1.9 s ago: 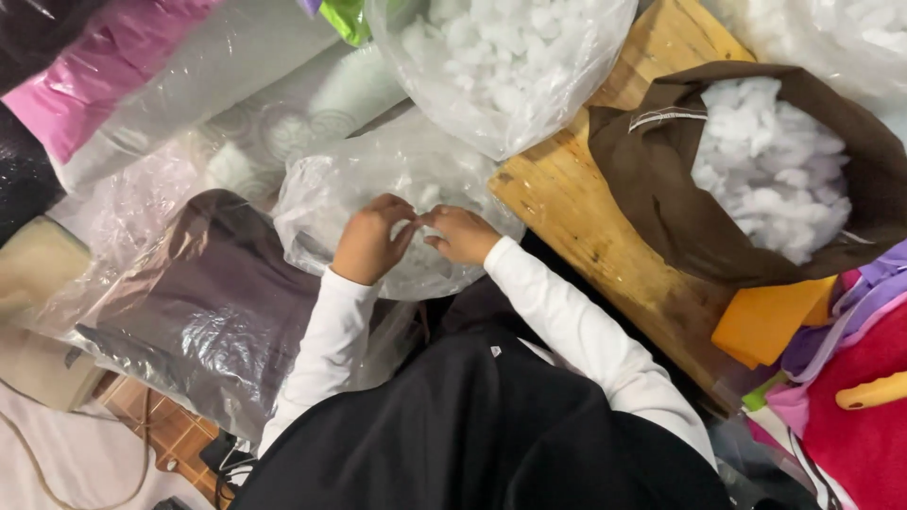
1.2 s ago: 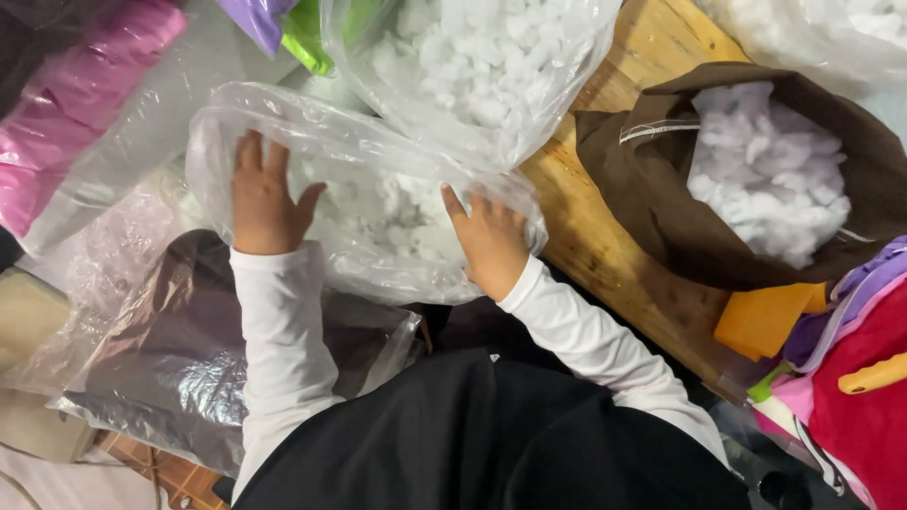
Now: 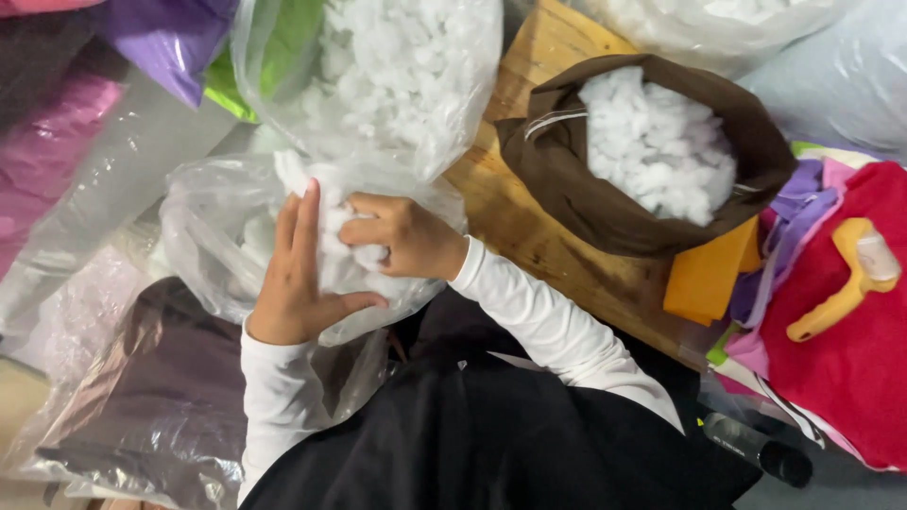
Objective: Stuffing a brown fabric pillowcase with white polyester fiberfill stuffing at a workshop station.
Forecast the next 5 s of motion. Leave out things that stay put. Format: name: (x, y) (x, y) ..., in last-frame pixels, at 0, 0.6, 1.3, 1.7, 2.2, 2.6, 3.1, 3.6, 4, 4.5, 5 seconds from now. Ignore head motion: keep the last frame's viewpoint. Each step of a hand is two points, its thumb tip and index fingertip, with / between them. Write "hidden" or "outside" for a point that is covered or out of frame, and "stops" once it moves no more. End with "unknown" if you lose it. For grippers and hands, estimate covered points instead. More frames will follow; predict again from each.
handful of white fiberfill: (340, 227) (748, 130) (732, 129) (742, 131) (757, 114) (740, 132) (720, 127) (710, 121) (710, 121) hidden hidden
left hand: (389, 305)/(309, 181) (741, 146)/(769, 120) (676, 124)/(720, 83) (736, 108)/(769, 89) (768, 90)/(773, 85) (704, 86)/(713, 107) (653, 123)/(667, 85) (689, 150)/(707, 60) (592, 212)/(560, 154) (707, 136)/(709, 125) (718, 141)/(715, 122)
right hand: (361, 246)/(350, 247) (748, 160)/(760, 168) (800, 176)/(815, 107) (759, 157)/(760, 129) (724, 155)/(776, 87) (810, 136)/(805, 126) (787, 168)/(808, 97) (701, 209)/(733, 186) (573, 307)/(560, 279) (736, 168)/(763, 130) (775, 140)/(786, 125)

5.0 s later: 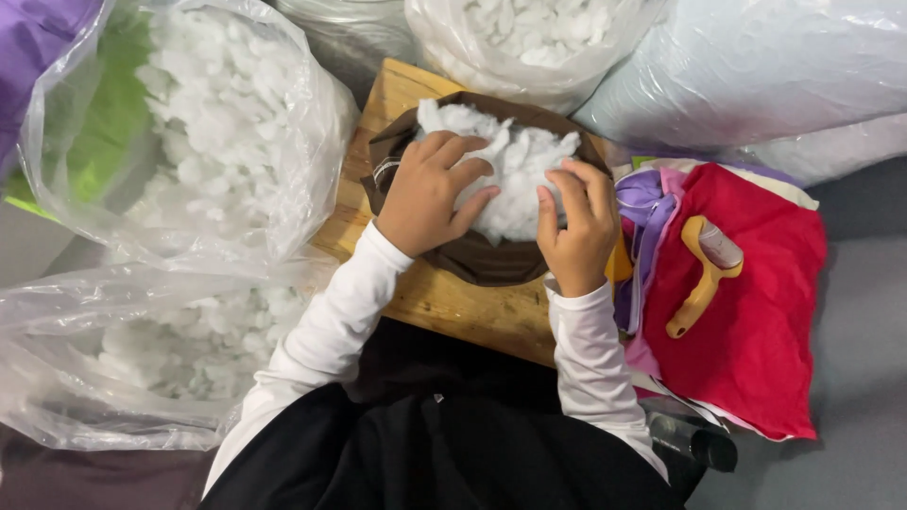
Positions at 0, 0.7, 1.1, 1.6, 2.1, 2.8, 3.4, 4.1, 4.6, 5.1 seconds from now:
left hand: (495, 192)/(490, 175) (463, 182)/(458, 155) (462, 213)/(478, 165) (478, 224)/(483, 167) (503, 232)/(526, 196) (510, 224)/(520, 186) (516, 231)/(522, 167) (516, 175)/(517, 120) (478, 183)/(475, 169) (492, 195)/(480, 165)
right hand: (537, 186)/(544, 171) (559, 195)/(551, 176) (535, 195)/(533, 183) (479, 324)/(479, 310) (460, 359)/(456, 344) (462, 360)/(457, 357) (513, 219)/(544, 210) (571, 186)/(565, 186) (538, 183)/(544, 166) (525, 197)/(528, 178)

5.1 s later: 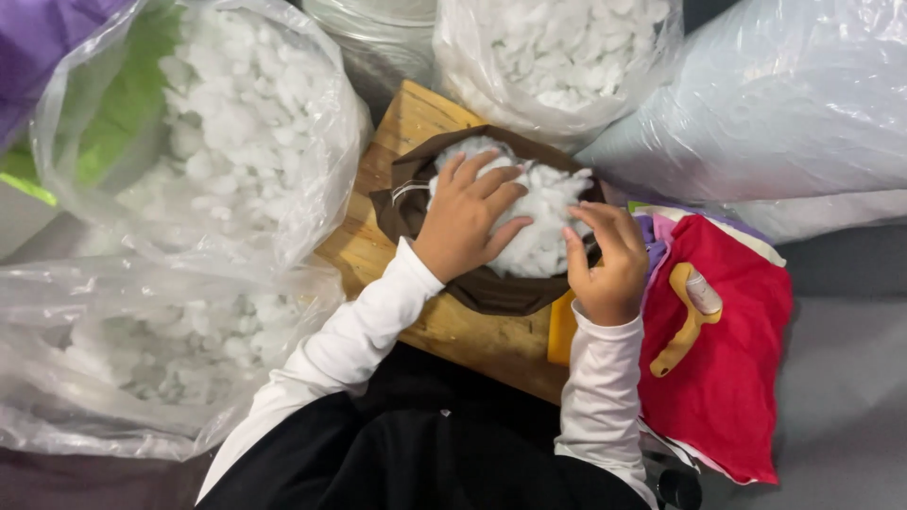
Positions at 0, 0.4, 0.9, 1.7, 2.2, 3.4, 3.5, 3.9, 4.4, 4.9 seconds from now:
brown fabric pillowcase: (489, 224) (495, 197) (502, 180) (495, 220) (506, 225) stops
clear plastic bag partly filled with fiberfill: (163, 354) (163, 354) (163, 354) (163, 354) (164, 334) (132, 366) stops
handful of white fiberfill: hidden hidden hidden hidden hidden (138, 378) (140, 379) (170, 369) (391, 294) (568, 226)
left hand: (530, 222)/(522, 190) (389, 159)/(370, 151) (417, 136)/(421, 115) (388, 218)/(352, 166) (150, 320)/(112, 325) (135, 389)/(128, 383) (123, 394)/(118, 385) (103, 389)/(94, 388) (229, 372)/(177, 316) (583, 268)/(556, 207)
right hand: (563, 227)/(569, 209) (620, 238)/(621, 225) (604, 189)/(592, 179) (628, 293)/(644, 272) (258, 380)/(249, 380) (158, 390)/(127, 356) (180, 379)/(145, 362) (263, 353)/(241, 339) (384, 297)/(395, 277) (536, 246)/(567, 202)

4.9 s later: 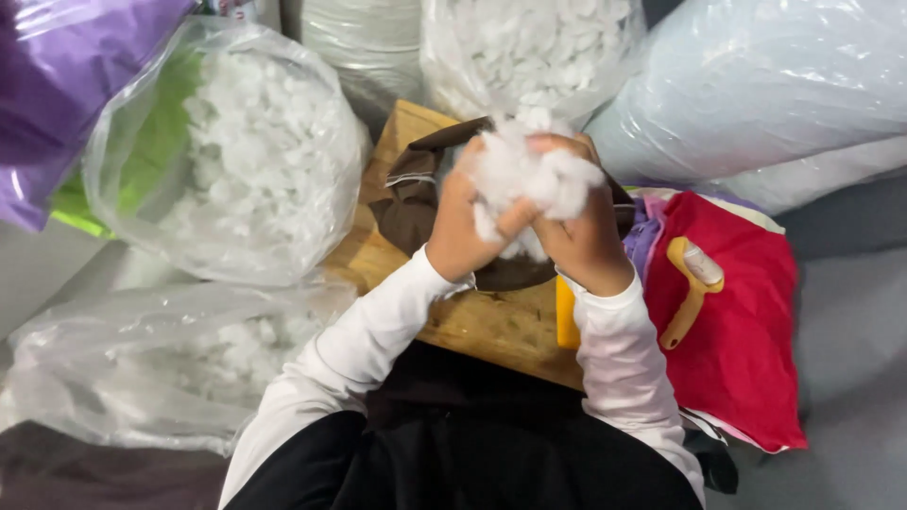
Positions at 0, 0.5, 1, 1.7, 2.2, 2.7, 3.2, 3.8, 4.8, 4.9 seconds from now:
handful of white fiberfill: (527, 173) (519, 160) (509, 178) (515, 184) (451, 162) (522, 154) (510, 158) (505, 203) (514, 185) (514, 185)
left hand: (542, 204)/(514, 157) (472, 132)/(474, 127) (458, 174)/(463, 138) (525, 174)/(516, 150) (454, 146)/(433, 130) (530, 138)/(526, 124) (468, 118)/(483, 129) (491, 190)/(504, 180) (509, 246)/(507, 203) (495, 260)/(493, 201)
right hand: (506, 197)/(524, 154) (596, 194)/(605, 149) (582, 202)/(556, 171) (533, 193)/(514, 177) (480, 197)/(486, 154) (540, 163)/(532, 127) (533, 146)/(537, 154) (508, 203)/(509, 198) (636, 195)/(627, 180) (647, 204)/(635, 195)

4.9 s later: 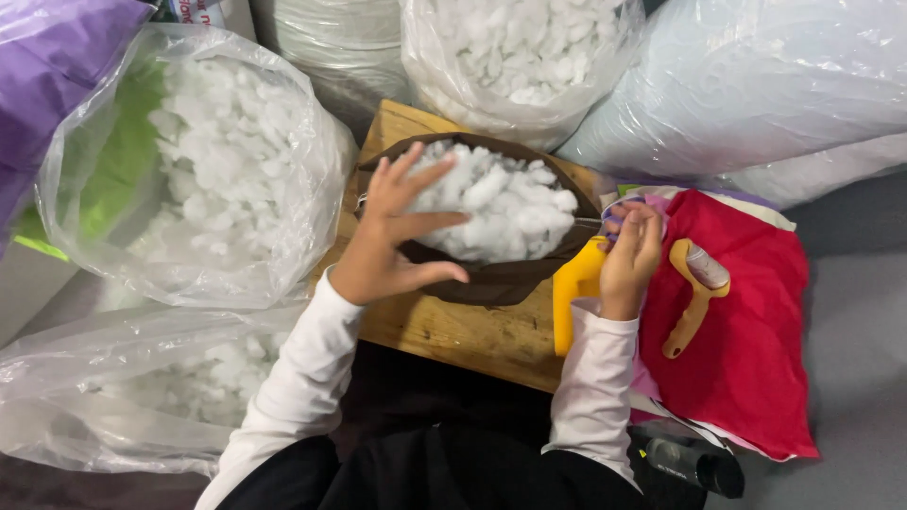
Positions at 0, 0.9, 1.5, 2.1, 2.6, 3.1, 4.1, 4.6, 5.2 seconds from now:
brown fabric pillowcase: (482, 222) (479, 253) (506, 306) (482, 248) (484, 261) (466, 256) (459, 279) (433, 272) (444, 272)
left hand: (475, 283)/(471, 221) (305, 198)/(355, 184) (305, 227)/(279, 182) (295, 233)/(308, 239) (527, 382)/(524, 360) (412, 337)/(407, 340) (494, 376)/(494, 379) (495, 357)/(508, 355) (492, 353)/(498, 349)
right hand: (637, 213)/(625, 203) (651, 271)/(624, 234) (706, 277)/(722, 285) (605, 371)/(625, 364) (539, 361)/(543, 345) (563, 355)/(565, 347) (578, 365)/(578, 351) (559, 352)/(558, 342) (586, 355)/(583, 347)

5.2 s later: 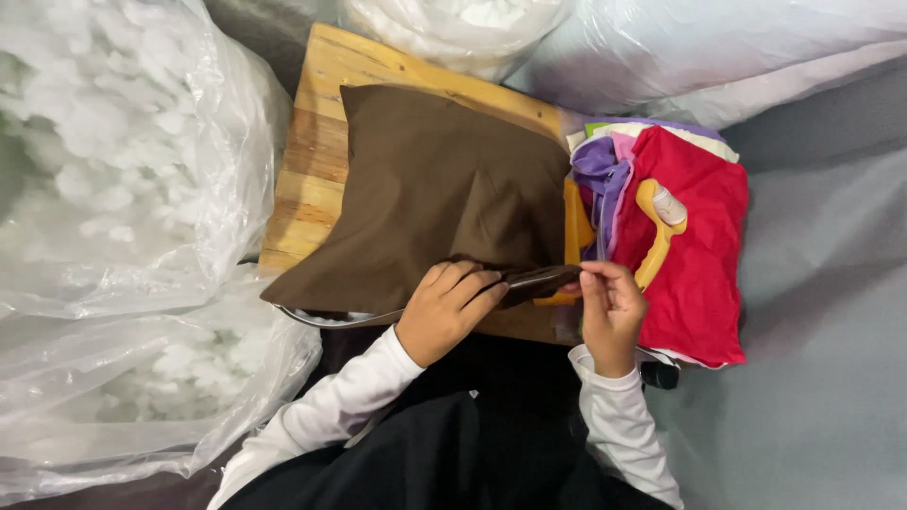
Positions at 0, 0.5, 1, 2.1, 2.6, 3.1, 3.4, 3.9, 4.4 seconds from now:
brown fabric pillowcase: (439, 203) (471, 170) (504, 158) (527, 152) (514, 153) (520, 156) (527, 150) (525, 160) (531, 168)
left hand: (502, 287)/(508, 282) (407, 248)/(408, 241) (483, 198)/(486, 194) (516, 191)/(525, 187) (507, 223)/(497, 198) (484, 240)/(512, 207) (491, 257)/(507, 228) (479, 270)/(492, 255) (478, 276)/(492, 220)
right hand: (587, 274)/(582, 266) (660, 253)/(657, 248) (517, 314)/(530, 292) (505, 322)/(536, 287) (484, 249)/(504, 231) (481, 260)/(497, 253) (499, 256)/(504, 257) (501, 259)/(497, 268) (494, 278)/(500, 266)

